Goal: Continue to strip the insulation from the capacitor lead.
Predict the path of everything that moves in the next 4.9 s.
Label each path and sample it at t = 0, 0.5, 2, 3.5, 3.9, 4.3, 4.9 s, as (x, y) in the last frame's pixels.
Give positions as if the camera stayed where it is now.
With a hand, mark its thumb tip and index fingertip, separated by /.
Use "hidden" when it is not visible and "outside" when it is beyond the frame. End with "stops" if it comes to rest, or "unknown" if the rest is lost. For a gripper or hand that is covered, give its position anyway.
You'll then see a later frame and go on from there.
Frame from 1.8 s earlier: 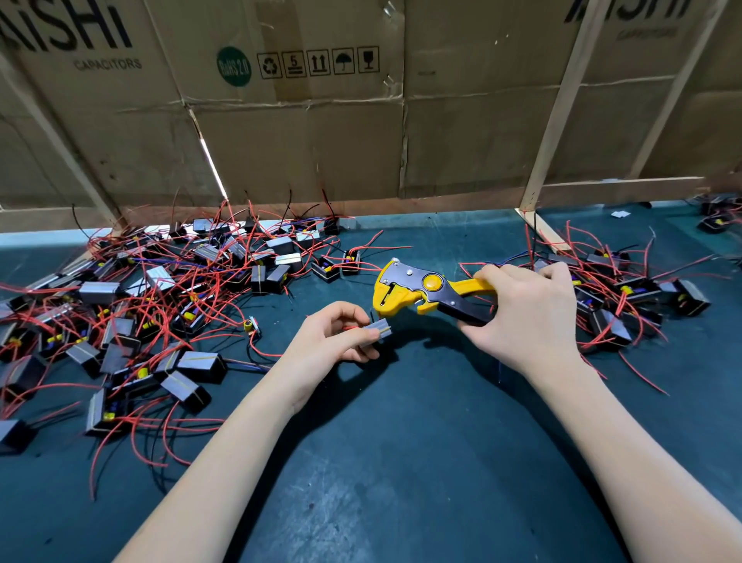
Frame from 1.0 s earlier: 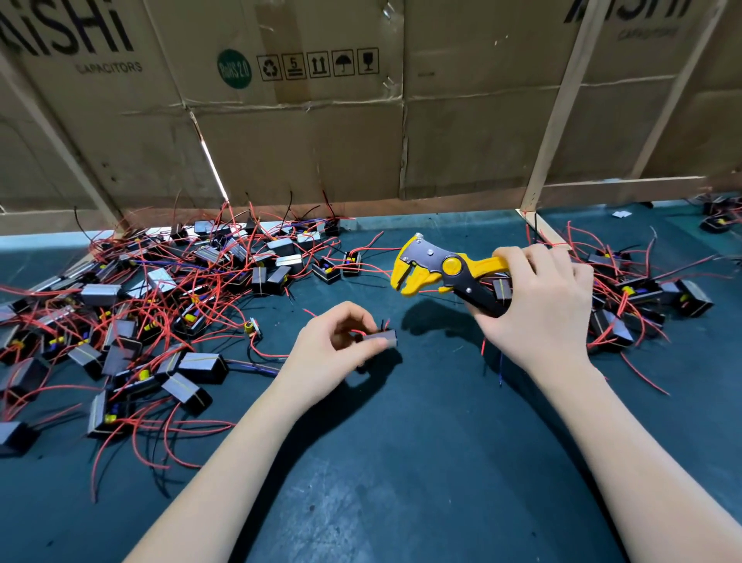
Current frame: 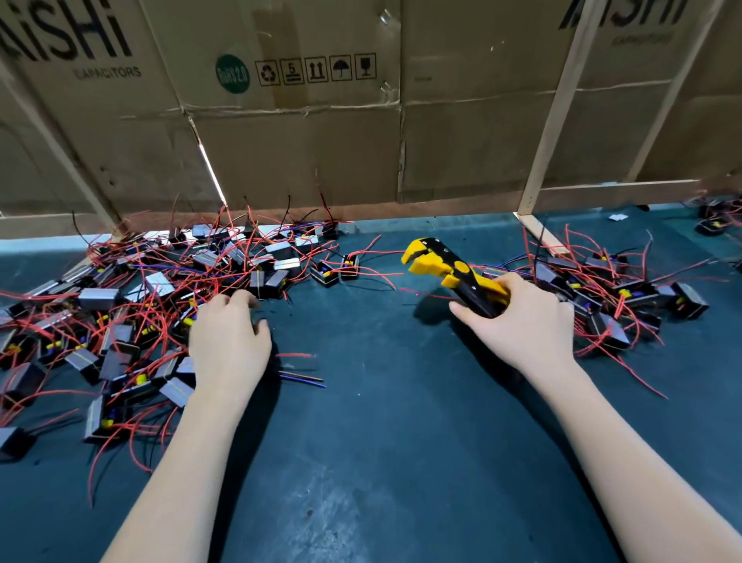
yellow and black wire stripper: (457, 274) (487, 241) (476, 251) (445, 277) (447, 280) (445, 280) (464, 263)
black capacitor with blue and red leads: (187, 369) hidden (359, 352) (360, 367) (360, 366) (363, 371) (364, 370)
left hand: (257, 317)/(250, 306) (237, 349)/(229, 328) (370, 334)/(364, 335) (364, 327)/(371, 342) (362, 325)/(370, 341) (368, 333)/(375, 347) (362, 326)/(365, 306)
right hand: (451, 299)/(487, 290) (474, 269)/(511, 258) (468, 279)/(508, 264) (455, 303)/(490, 276) (460, 304)/(494, 278) (459, 304)/(490, 281) (475, 289)/(511, 263)

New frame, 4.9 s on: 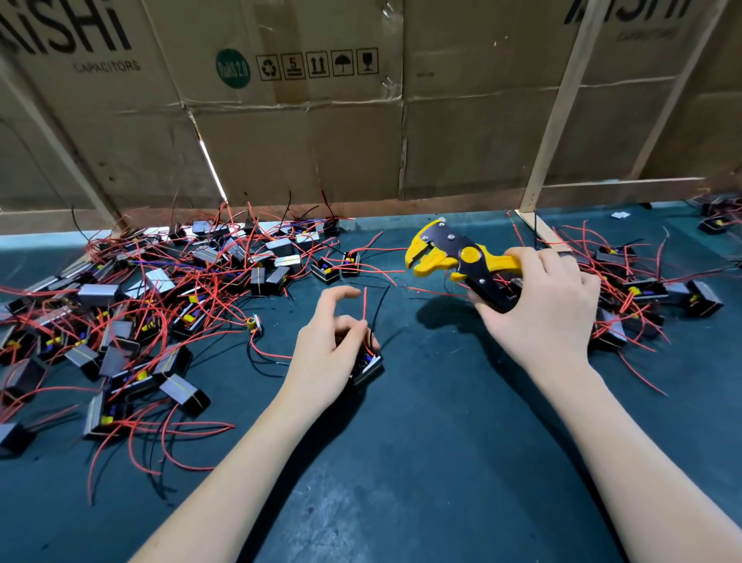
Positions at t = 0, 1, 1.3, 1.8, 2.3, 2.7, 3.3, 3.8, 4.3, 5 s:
yellow and black wire stripper: (466, 260) (433, 286) (449, 269) (456, 260) (449, 296) (457, 288) stops
black capacitor with blue and red leads: (366, 368) (363, 382) (360, 381) (436, 347) stops
black capacitor with red leads: hidden hidden hidden hidden hidden hidden hidden hidden (168, 249) (249, 242)
left hand: (363, 323)/(366, 304) (373, 324)/(377, 333) (366, 327)/(369, 335) (269, 297)/(251, 260) (231, 308)/(212, 300) (228, 320)/(207, 307) (186, 307)/(169, 288) (188, 302)/(194, 291) (129, 252)/(146, 238) (228, 250)/(238, 246)
right hand: (477, 287)/(513, 260) (452, 315)/(475, 294) (460, 293)/(492, 270) (456, 296)/(485, 263) (468, 320)/(491, 288) (473, 318)/(498, 278) stops

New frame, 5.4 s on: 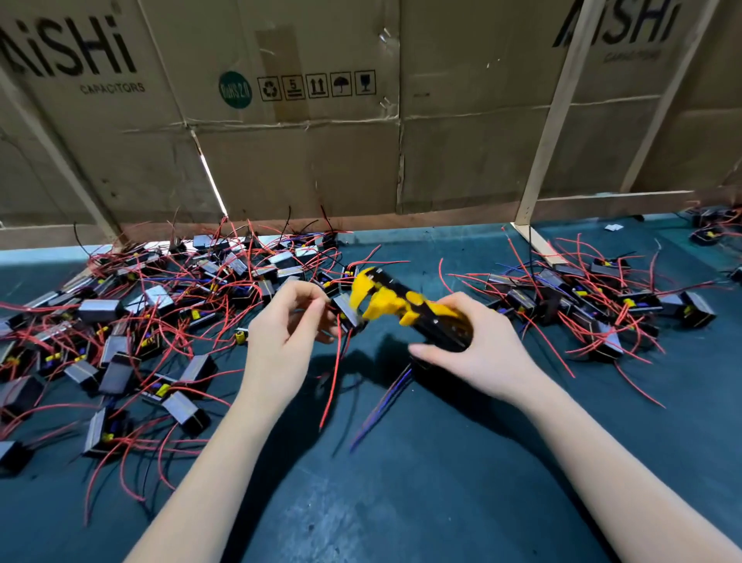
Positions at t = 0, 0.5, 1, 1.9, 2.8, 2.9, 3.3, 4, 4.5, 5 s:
yellow and black wire stripper: (412, 306) (485, 280) (551, 225) (457, 276) (457, 285) (459, 284) (462, 282) (435, 302) (431, 306) (437, 300)
black capacitor with blue and red leads: (424, 364) (466, 337) (495, 318) hidden hidden hidden hidden hidden hidden hidden
black capacitor with red leads: (345, 310) (383, 362) (385, 359) (350, 398) (352, 392) (352, 392) (351, 402) (346, 404) stops
left hand: (317, 305)/(324, 308) (359, 350)/(363, 330) (375, 352)/(377, 327) (376, 342)/(385, 332) (337, 342)/(356, 311) (348, 369)/(378, 354) (380, 371)/(375, 374) (369, 344)/(364, 357) stops
right hand: (409, 356)/(429, 321) (488, 309)/(533, 287) (504, 259)/(526, 254) (449, 310)/(486, 287) (465, 315)/(500, 281) (466, 315)/(502, 282) (469, 313)/(505, 283) (450, 331)/(478, 302) (446, 330)/(476, 309) (452, 325)/(485, 302)

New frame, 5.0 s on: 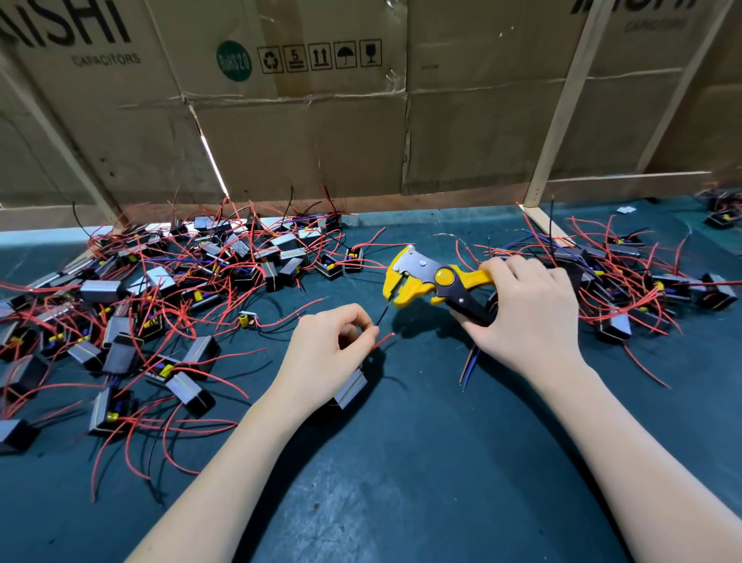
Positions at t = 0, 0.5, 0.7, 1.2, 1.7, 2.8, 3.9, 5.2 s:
yellow and black wire stripper: (443, 282) (433, 291) (432, 291) (433, 295) (458, 270) (449, 281) (430, 289) (431, 289)
black capacitor with red leads: (349, 389) (349, 388) (348, 388) (349, 390) (364, 382) (367, 388) (358, 399) (359, 398)
left hand: (373, 328)/(367, 341) (373, 328)/(367, 341) (373, 328)/(366, 341) (373, 328)/(366, 341) (364, 323)/(367, 319) (353, 341)/(366, 339) (371, 317)/(380, 358) (370, 317)/(378, 359)
right hand: (458, 308)/(493, 285) (451, 309)/(481, 283) (448, 307)/(478, 284) (451, 320)/(479, 303) (472, 291)/(505, 261) (462, 308)/(494, 277) (442, 316)/(476, 288) (442, 309)/(476, 286)

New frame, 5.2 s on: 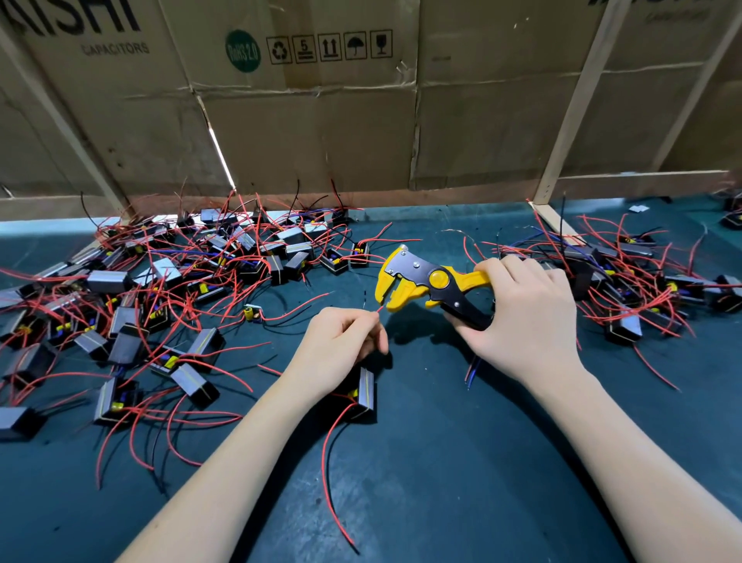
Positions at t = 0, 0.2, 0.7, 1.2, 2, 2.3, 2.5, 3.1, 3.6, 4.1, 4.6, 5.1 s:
yellow and black wire stripper: (438, 286) (432, 290) (430, 292) (432, 298) (462, 262) (436, 293) (464, 286) (491, 240) (484, 248) (485, 250) (480, 255) (474, 260)
black capacitor with red leads: (363, 394) (365, 394) (363, 394) (357, 394) (450, 341) (484, 321) (504, 311) hidden hidden hidden hidden hidden
small circuit board with yellow part and red wires: (252, 312) (252, 312) (252, 312) (252, 312) (253, 309) (253, 308) (253, 311) (299, 277) (350, 332) (318, 294) (288, 275) (278, 287)
black capacitor with red leads: (276, 268) (276, 268) (276, 268) (276, 268) (276, 268) (276, 268) (276, 268) (363, 295) (406, 329) (351, 329) (291, 337) (293, 337)
left hand: (375, 313)/(383, 355) (376, 313)/(384, 356) (375, 316)/(378, 358) (371, 323)/(371, 358) (271, 298)/(257, 273) (258, 306)/(247, 300) (258, 315)/(244, 308) (313, 264)/(300, 249) (370, 336)/(370, 328) (328, 273)/(333, 259) (273, 247)/(277, 230) (290, 300)/(260, 285)
right hand: (449, 306)/(484, 283) (446, 307)/(480, 284) (443, 321)/(476, 296) (445, 324)/(478, 314) (453, 302)/(485, 274) (442, 325)/(466, 295) (479, 313)/(507, 284) (490, 270)/(530, 244) (486, 282)/(521, 252) (487, 286)/(521, 255) (490, 291)/(520, 257) (486, 300)/(514, 262)

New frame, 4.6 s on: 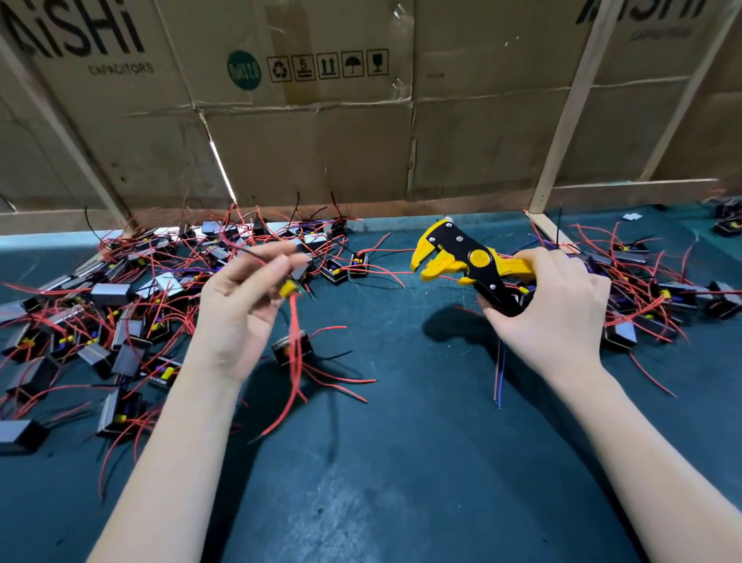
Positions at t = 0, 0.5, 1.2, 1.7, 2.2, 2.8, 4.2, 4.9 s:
yellow and black wire stripper: (477, 265) (471, 270) (467, 272) (501, 251) (480, 269) (470, 281) (461, 282) (453, 286)
small circuit board with yellow part and red wires: (289, 288) (278, 299) (286, 297) stops
black capacitor with red leads: (292, 348) (294, 347) (375, 341) (363, 345) (353, 363) (347, 387) (338, 367) (361, 400)
left hand: (274, 260)/(278, 244) (291, 310)/(260, 296) (387, 352)/(392, 335) (383, 342)/(381, 331) (375, 303)/(391, 325) (401, 344)/(351, 366) (355, 283)/(364, 314) (377, 321)/(373, 337)
right hand: (487, 300)/(515, 267) (483, 308)/(510, 272) (481, 307)/(511, 271) (493, 280)/(517, 266) (478, 297)/(517, 284) (468, 306)/(506, 289) (456, 307)/(492, 283) (454, 316)/(484, 287)

